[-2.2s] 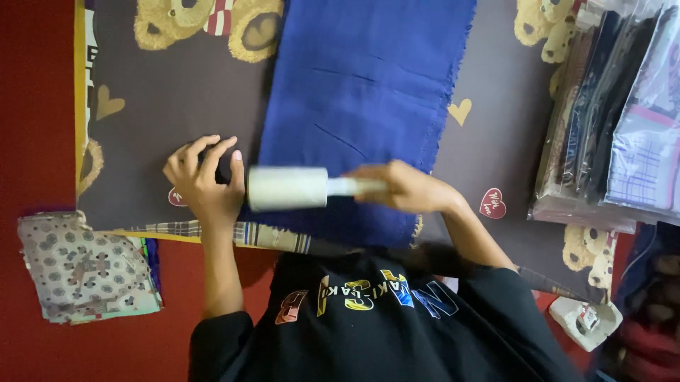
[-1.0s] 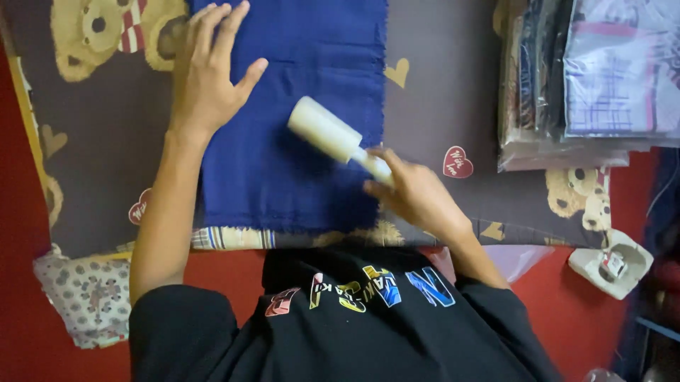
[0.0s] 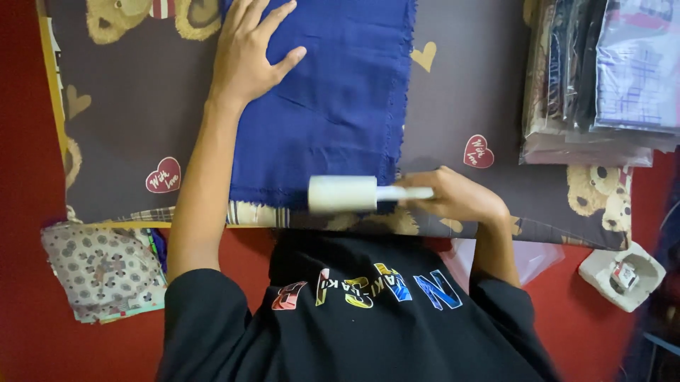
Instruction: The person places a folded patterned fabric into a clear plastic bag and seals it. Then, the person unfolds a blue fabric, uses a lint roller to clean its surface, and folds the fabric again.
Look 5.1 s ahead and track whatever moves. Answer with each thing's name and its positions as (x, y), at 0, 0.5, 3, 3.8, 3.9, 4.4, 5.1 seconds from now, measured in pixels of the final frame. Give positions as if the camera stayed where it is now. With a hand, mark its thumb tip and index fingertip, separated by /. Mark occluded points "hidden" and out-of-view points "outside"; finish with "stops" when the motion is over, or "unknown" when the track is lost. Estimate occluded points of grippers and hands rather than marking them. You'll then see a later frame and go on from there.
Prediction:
white lint roller: (361, 193) (413, 53) hidden (355, 207) (369, 213) (464, 82) (514, 39)
left hand: (304, 44)/(293, 0) (313, 60)/outside outside outside outside/(194, 6) outside/(198, 8) (270, 154)/(252, 80)
right hand: (404, 203)/(395, 189) (434, 100)/(436, 84) unknown

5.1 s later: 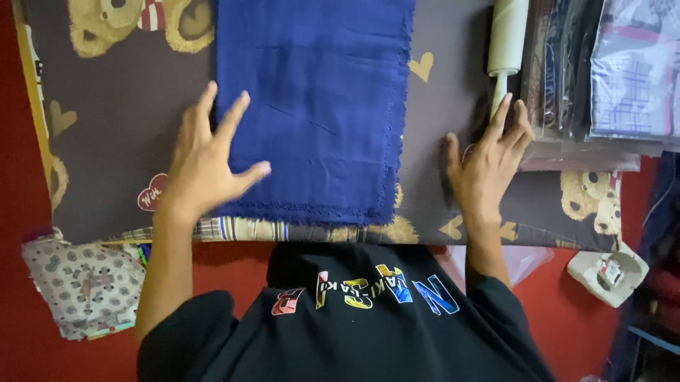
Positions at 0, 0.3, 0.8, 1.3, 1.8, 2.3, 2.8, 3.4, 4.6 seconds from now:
blue fabric with frayed edges: (311, 93) (313, 99) (313, 95) (333, 108) (336, 141) (338, 73) stops
left hand: (265, 168)/(246, 95) (263, 221)/(279, 168) (241, 199)/(259, 178) (227, 215)/(248, 201) (228, 298)/(258, 281) (226, 8)/(208, 29) unknown
right hand: (449, 131)/(505, 97) (356, 226)/(343, 186) (376, 198)/(366, 182) (430, 253)/(407, 202) (427, 300)/(417, 282) (435, 19)/(447, 5) (423, 45)/(441, 0) (498, 95)/(510, 69) outside

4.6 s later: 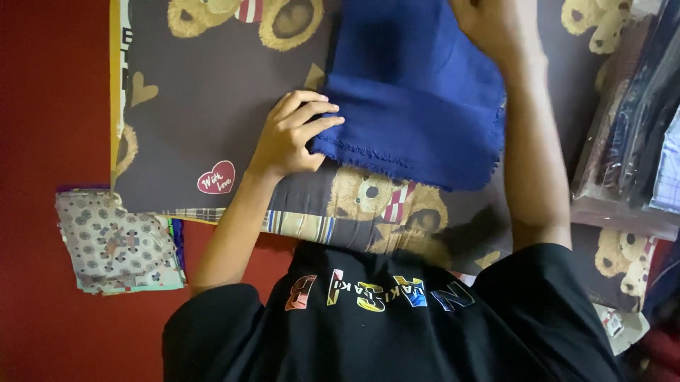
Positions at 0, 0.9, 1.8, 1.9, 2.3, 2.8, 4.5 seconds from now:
blue fabric with frayed edges: (409, 90) (419, 83) (415, 74) (418, 62) (415, 62) (410, 72) (410, 72)
left hand: (315, 141)/(339, 120) (329, 133)/(346, 116) unknown
right hand: outside/(483, 18) (564, 95)/(614, 75) (509, 40)/(529, 34) (506, 19)/(530, 18) (510, 19)/(543, 12) (459, 60)/(493, 18) outside

